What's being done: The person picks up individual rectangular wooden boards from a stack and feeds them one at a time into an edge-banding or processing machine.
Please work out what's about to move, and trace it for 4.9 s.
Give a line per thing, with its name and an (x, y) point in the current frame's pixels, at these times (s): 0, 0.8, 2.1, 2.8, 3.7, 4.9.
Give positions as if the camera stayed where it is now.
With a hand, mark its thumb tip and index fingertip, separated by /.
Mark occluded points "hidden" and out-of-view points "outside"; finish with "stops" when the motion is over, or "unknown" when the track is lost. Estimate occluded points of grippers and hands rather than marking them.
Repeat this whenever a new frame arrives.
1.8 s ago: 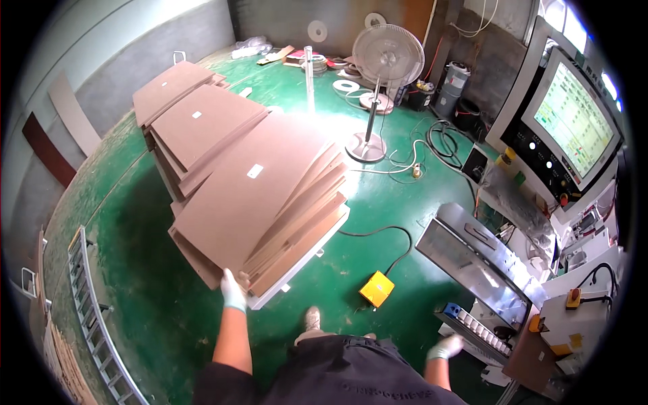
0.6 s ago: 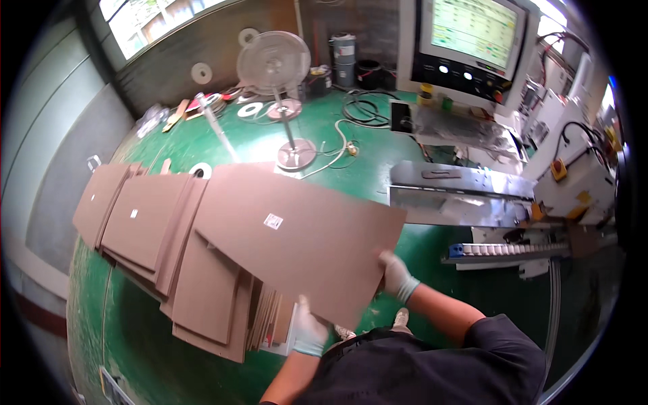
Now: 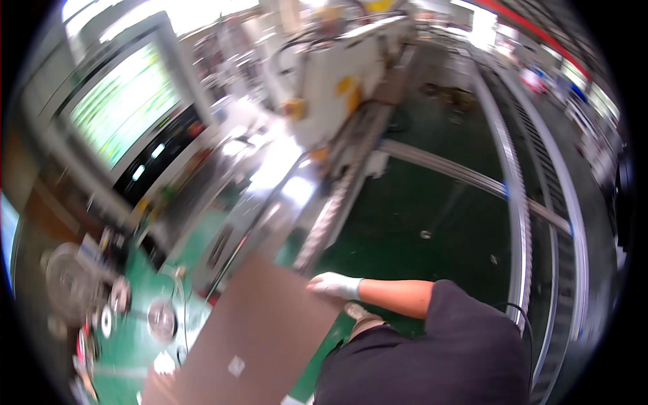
wide brown board with white label: (258, 336) (287, 267) (337, 185) (394, 88) stops
narrow brown board with white label: outside outside outside outside outside (260, 331)
left hand: (236, 373)/(237, 367) (281, 352)/(296, 346) outside outside outside (231, 376)/(236, 364)
right hand: (311, 288)/(311, 287) (338, 244)/(336, 252) (367, 192)/(356, 199) (308, 310)/(311, 310) (299, 380)/(302, 377) (314, 261)/(310, 265)

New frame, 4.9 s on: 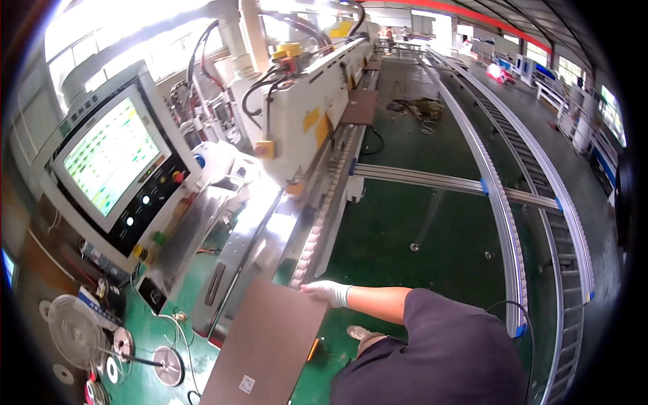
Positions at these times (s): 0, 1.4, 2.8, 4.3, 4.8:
narrow brown board with white label: (261, 356) (317, 199) (344, 118) stops
brown grooved board with drilled holes: hidden hidden outside outside (260, 376)
left hand: outside/(247, 396) (318, 254)/(326, 258) outside (327, 388)/(323, 374) outside
right hand: (304, 288)/(301, 293) (331, 192)/(334, 192) (299, 336)/(301, 341) (305, 341)/(303, 351) (324, 304)/(322, 307)

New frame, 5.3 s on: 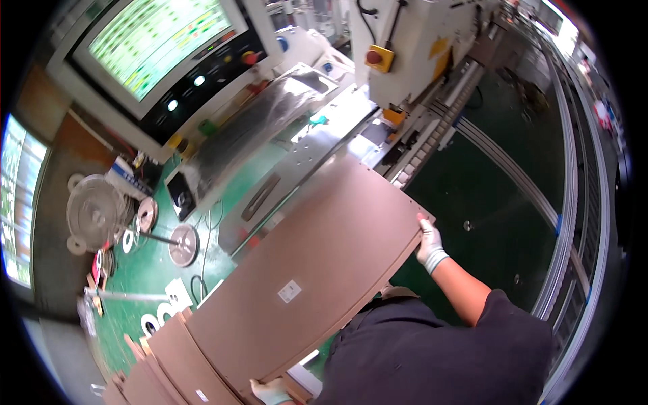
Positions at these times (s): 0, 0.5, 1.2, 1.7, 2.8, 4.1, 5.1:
brown grooved board with drilled holes: (309, 273) (424, 125) (398, 148) (383, 168) hidden hidden (506, 65)
brown board with red sticker: (192, 377) (192, 377) (192, 377) (192, 377) outside outside (212, 402)
left hand: (276, 374)/(268, 368) (295, 330)/(305, 319) (371, 274)/(378, 274) (297, 335)/(304, 334) outside outside (293, 389)/(297, 370)
right hand: (411, 220)/(406, 222) (385, 226)/(380, 229) (446, 154)/(437, 156) (420, 180)/(405, 185) (289, 367)/(294, 370) (320, 349)/(328, 347) (302, 334)/(298, 332)

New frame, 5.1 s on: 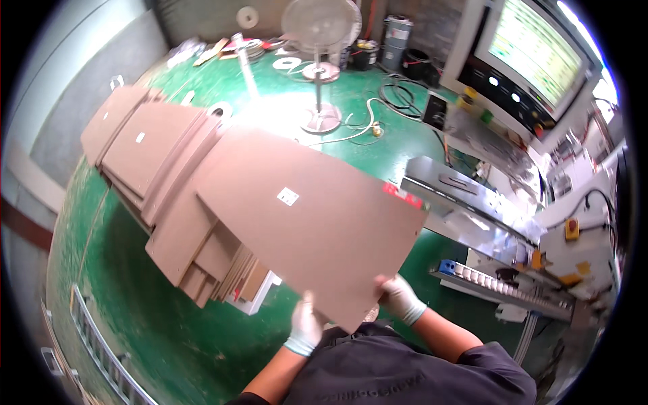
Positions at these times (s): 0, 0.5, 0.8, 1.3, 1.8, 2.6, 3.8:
brown board with red sticker: (309, 218) (369, 218) (410, 251) (482, 262) (510, 270) (479, 281) (581, 313)
narrow brown board with drilled holes: (185, 223) (185, 223) (185, 223) (185, 223) (185, 223) (185, 223) (197, 202)
left hand: (306, 291)/(325, 285) (282, 233)/(296, 234) (277, 243)/(286, 244) (351, 288)/(351, 275) (391, 286)/(394, 299) (435, 327)/(430, 323) (181, 278)/(186, 281)
right hand: (385, 273)/(373, 268) (413, 283)/(407, 280) (446, 300)/(442, 299) (454, 307)/(445, 303) (476, 311)/(468, 307) (504, 320)/(495, 307) (397, 269)/(391, 271)

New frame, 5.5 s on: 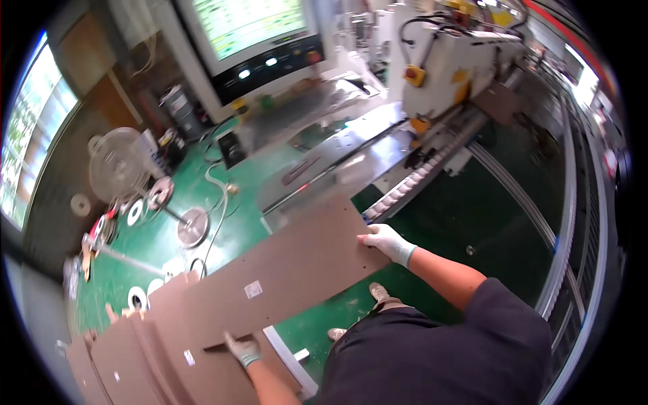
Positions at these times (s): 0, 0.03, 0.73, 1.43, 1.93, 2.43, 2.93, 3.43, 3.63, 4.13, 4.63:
narrow brown board with drilled holes: (278, 275) (285, 272) (381, 194) (422, 99) (376, 191) (399, 162) (428, 137) (495, 84) stops
broad brown board with white label: (197, 359) (197, 359) (197, 359) (197, 359) (197, 359) (197, 359) (200, 360) (219, 356) (228, 354) (232, 346) (209, 338)
left hand: (265, 311)/(273, 303) (261, 310)/(270, 302) (261, 290)/(270, 285) (317, 261)/(326, 271) (363, 237)/(374, 248) (302, 345)/(307, 346) (260, 400)/(268, 395) (311, 364)/(322, 362) (281, 388)/(283, 389) (277, 403)/(285, 398) (283, 375)/(293, 358)
right hand: (357, 243)/(355, 239) (359, 240)/(357, 236) (398, 205)/(402, 195) (406, 178)/(404, 173) (441, 146)/(440, 145) (401, 174)/(400, 174) (386, 183)/(390, 177) (287, 342)/(289, 337) (292, 335)/(295, 332) (294, 305)/(297, 292) (284, 315)/(277, 315)

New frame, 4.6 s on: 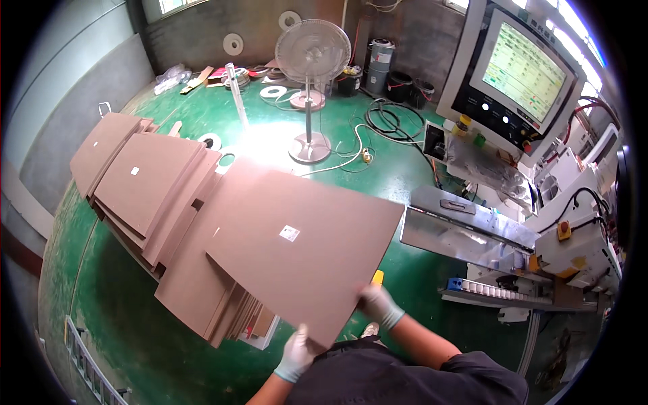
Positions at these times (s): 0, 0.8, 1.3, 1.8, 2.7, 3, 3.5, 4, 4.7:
broad brown board with white label: (299, 243) (386, 266) (480, 279) (494, 287) (549, 279) (536, 287) (511, 327) stops
long brown board with white label: (197, 258) (197, 258) (197, 258) (197, 258) (197, 258) (197, 258) (213, 245) (204, 259) (220, 279)
left hand: (299, 322)/(318, 318) (253, 288)/(266, 285) (330, 311)/(339, 312) (360, 321)/(362, 337) (455, 344)/(442, 339) (337, 304)/(329, 302) (199, 334)/(202, 338) (207, 340)/(208, 338) (225, 367)/(234, 360)
right hand: (359, 286)/(349, 279) (412, 324)/(415, 318) (456, 335)/(446, 330) (459, 332)/(449, 330) (501, 336)/(492, 328) (507, 335)/(501, 331) (443, 303)/(437, 306) (359, 297)/(358, 296) (311, 344)/(312, 343)

